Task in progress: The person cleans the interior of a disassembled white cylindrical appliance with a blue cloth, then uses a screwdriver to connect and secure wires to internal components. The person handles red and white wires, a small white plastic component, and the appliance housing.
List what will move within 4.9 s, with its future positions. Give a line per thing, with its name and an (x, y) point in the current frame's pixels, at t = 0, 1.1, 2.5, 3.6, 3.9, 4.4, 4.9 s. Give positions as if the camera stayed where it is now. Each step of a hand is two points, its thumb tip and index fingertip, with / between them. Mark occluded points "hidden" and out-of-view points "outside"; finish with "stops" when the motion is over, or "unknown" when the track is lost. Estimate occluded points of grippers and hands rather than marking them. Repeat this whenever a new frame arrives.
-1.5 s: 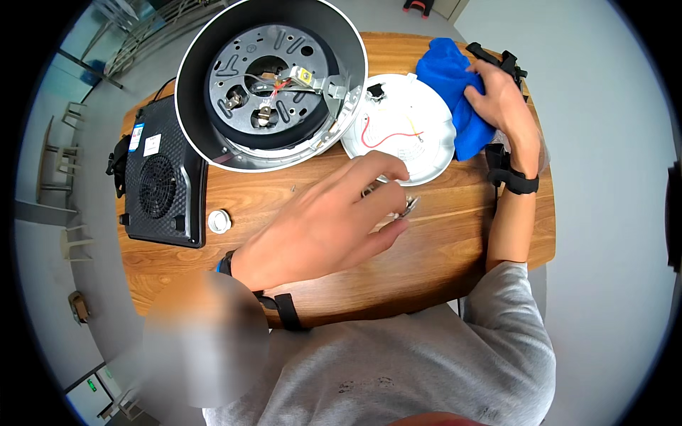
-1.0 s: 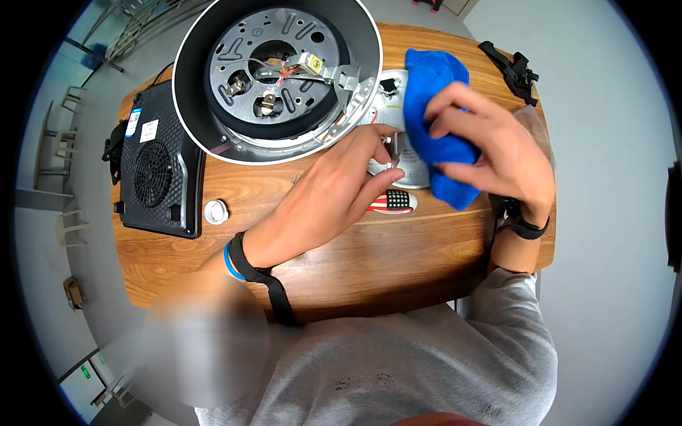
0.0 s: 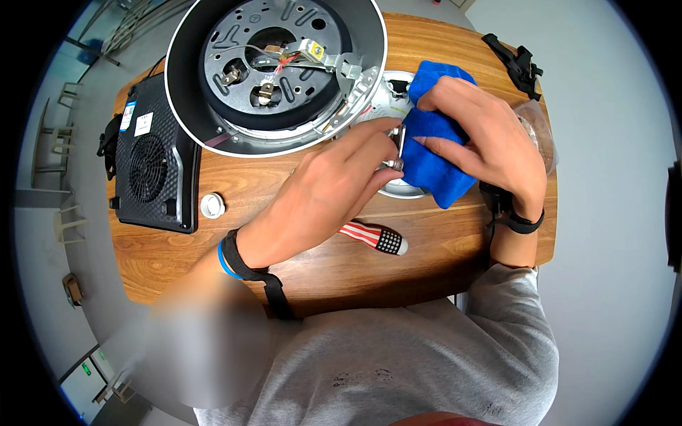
blue cleaning cloth: (438, 133) (437, 141) (436, 154) (440, 144) (446, 139) (453, 145) (444, 157)
small metal plate with two white wires: (399, 146) (395, 159) (387, 161) (397, 158) (394, 176) (415, 189) (418, 173)
left hand: (391, 178)/(387, 157) (386, 176)/(408, 124) (381, 183)/(401, 128) (393, 189)/(410, 133) (390, 200)/(397, 169) (392, 194)/(405, 170) (389, 184)/(406, 169)
right hand: (427, 147)/(424, 110) (423, 181)/(416, 156) (423, 190)/(416, 161) (435, 144)/(440, 115) (449, 124)/(463, 96) (426, 171)/(437, 113) (421, 179)/(408, 144)

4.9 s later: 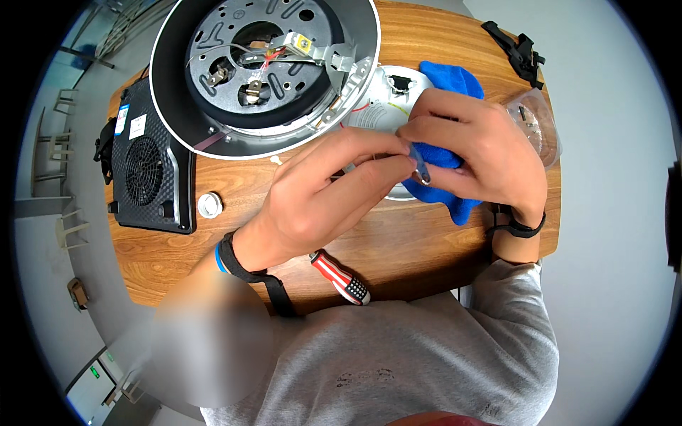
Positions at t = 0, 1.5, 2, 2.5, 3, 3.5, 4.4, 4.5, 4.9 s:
blue cleaning cloth: (445, 149) (460, 131) (482, 125) (435, 152) (436, 152) (442, 146) (441, 148) (444, 146) (439, 148)
small metal plate with two white wires: (419, 166) (402, 151) (385, 153) (392, 156) (391, 150) (385, 140) (387, 142) stops
left hand: (389, 179)/(405, 163) (390, 179)/(418, 126) (394, 187)/(396, 125) (390, 187)/(404, 120) (384, 177)/(401, 109) (384, 167)/(397, 100) (382, 168)/(398, 98) (382, 167)/(396, 98) (385, 171)/(400, 106)
right hand: (422, 172)/(408, 136) (451, 103)/(446, 84) (469, 105)/(496, 73) (406, 181)/(427, 131) (423, 171)/(423, 134) (426, 167)/(418, 147) (425, 161)/(412, 148) (428, 159)/(416, 148) (429, 175)/(412, 162)

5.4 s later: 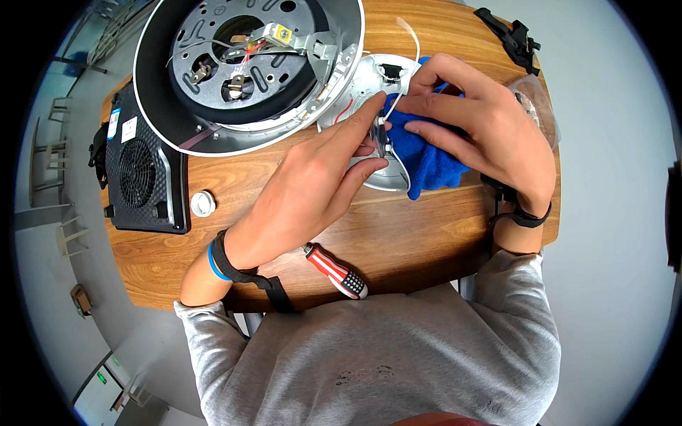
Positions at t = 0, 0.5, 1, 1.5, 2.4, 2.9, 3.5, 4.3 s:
left hand: (375, 164)/(388, 95) (374, 165)/(386, 95) (375, 166)/(387, 95) (371, 166)/(384, 97) (371, 162)/(365, 98) (377, 165)/(368, 103) (376, 161)/(389, 92) (371, 163)/(383, 97)
right hand: (415, 132)/(404, 108) (417, 142)/(403, 122) (417, 151)/(397, 137) (419, 162)/(401, 148) (422, 158)/(406, 150) (416, 151)/(405, 131) (411, 130)/(401, 112) (414, 159)/(402, 142)

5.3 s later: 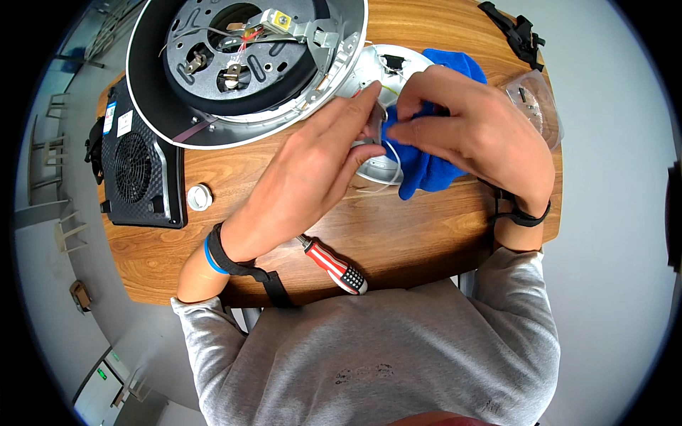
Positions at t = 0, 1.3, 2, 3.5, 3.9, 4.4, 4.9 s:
blue cleaning cloth: (430, 127) (432, 132) (435, 130) (426, 57) stops
small metal plate with two white wires: (376, 124) (381, 123) (383, 129) (399, 127) (398, 115) (389, 95) (390, 115)
left hand: (374, 153)/(385, 84) (379, 154)/(381, 85) (377, 160)/(389, 91) (306, 189)/(297, 162) (268, 176)/(281, 153) (260, 163)/(271, 153) (276, 174)/(284, 166)
right hand: (418, 145)/(406, 129) (419, 135)/(415, 114) (427, 150)/(425, 138) (413, 129)/(393, 100) (417, 116)/(401, 93) (410, 109)/(392, 81) (407, 124)/(387, 86)

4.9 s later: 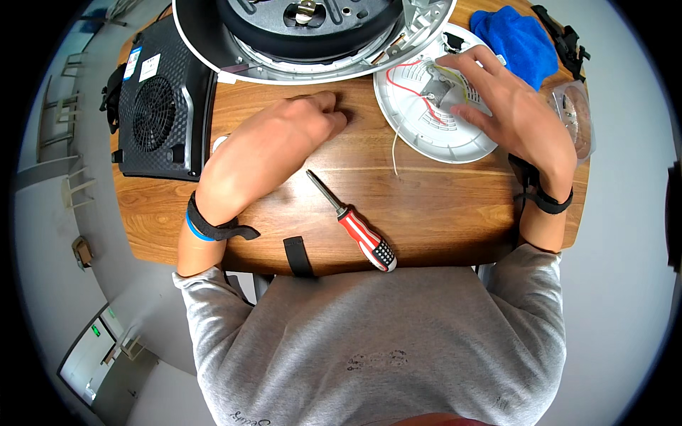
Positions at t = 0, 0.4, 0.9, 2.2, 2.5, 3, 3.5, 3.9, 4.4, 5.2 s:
small metal plate with two white wires: (443, 92) (435, 93) (437, 92) hidden hidden hidden hidden hidden hidden (454, 109)
small metal screw: hidden hidden hidden (384, 130) (390, 132) (392, 134) (384, 125) (377, 117) stops
left hand: (317, 133)/(326, 125) (321, 147)/(329, 139) (324, 147)/(339, 136) (378, 141)/(395, 110) (381, 145)/(395, 117) (384, 147)/(394, 121) (384, 148)/(390, 128) (374, 129)/(374, 112) (369, 125)/(368, 109) (374, 130)/(374, 115)
right hand: (459, 105)/(445, 63) (479, 106)/(465, 73) (470, 114)/(467, 100) (432, 140)/(430, 127) (431, 141)/(429, 126) (428, 141)/(428, 126) (430, 140)/(426, 123) (439, 151)/(420, 130) (440, 177)/(426, 164) (446, 111)/(444, 101)

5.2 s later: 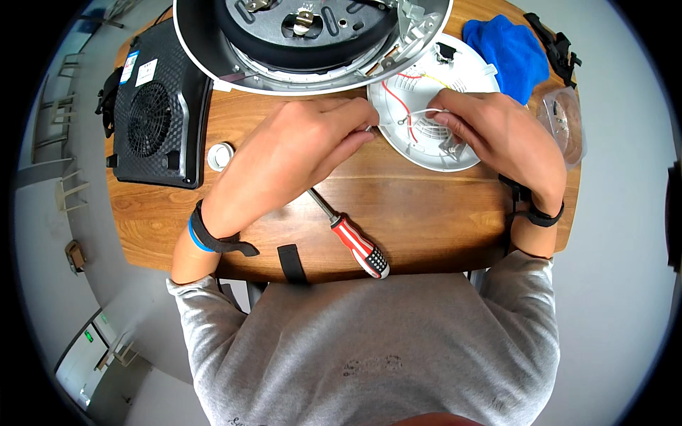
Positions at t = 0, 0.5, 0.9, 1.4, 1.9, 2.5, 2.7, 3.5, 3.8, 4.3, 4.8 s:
small metal plate with two white wires: (445, 117) hidden hidden hidden hidden (430, 122) (430, 122) (427, 135) (462, 144) (522, 164) (497, 182)
small metal screw: (368, 128) (371, 133) (373, 138) (376, 144) (353, 130) (332, 117) (329, 111) hidden hidden hidden hidden
left hand: (367, 139)/(367, 125) (368, 143)/(363, 131) (368, 148)/(367, 133) (370, 153)/(374, 137) (349, 138)/(345, 124) (331, 125)/(333, 113) (325, 120)/(334, 104) (360, 133)/(368, 118) (368, 125)/(373, 114) (419, 160)/(420, 150) (433, 135)/(434, 125)
right hand: (438, 120)/(436, 111) (444, 169)/(435, 140) (425, 171)/(417, 142) (390, 155)/(384, 134) (438, 136)/(440, 123) (492, 140)/(503, 139) (490, 137)/(505, 140) (450, 139)/(433, 118) (462, 137)/(460, 124) (507, 160)/(507, 147) (439, 140)/(451, 122)

